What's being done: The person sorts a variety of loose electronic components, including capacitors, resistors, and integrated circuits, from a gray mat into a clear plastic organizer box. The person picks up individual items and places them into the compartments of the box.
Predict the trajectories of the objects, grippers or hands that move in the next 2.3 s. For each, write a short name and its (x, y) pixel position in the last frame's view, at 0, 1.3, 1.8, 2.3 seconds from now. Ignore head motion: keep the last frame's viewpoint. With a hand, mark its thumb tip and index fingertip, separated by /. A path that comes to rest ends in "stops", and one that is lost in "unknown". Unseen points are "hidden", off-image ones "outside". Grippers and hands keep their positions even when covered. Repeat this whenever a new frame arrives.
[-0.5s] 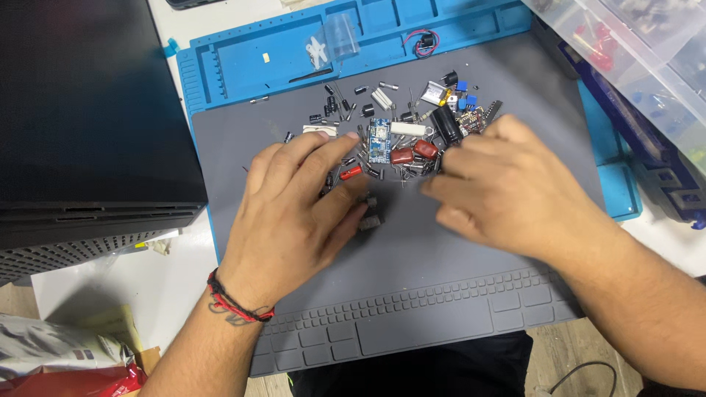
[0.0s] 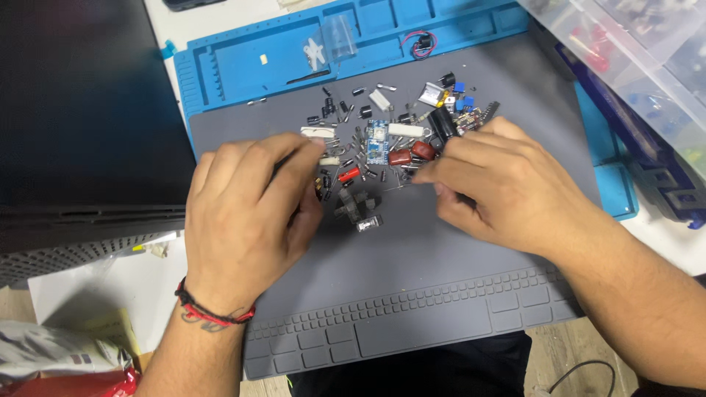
left hand: (296, 183)/(317, 146) (356, 212)/(355, 188) (326, 212)/(345, 185) (331, 215)/(322, 212)
right hand: (440, 181)/(420, 179) outside (456, 192)/(448, 159) (372, 212)/(357, 204)

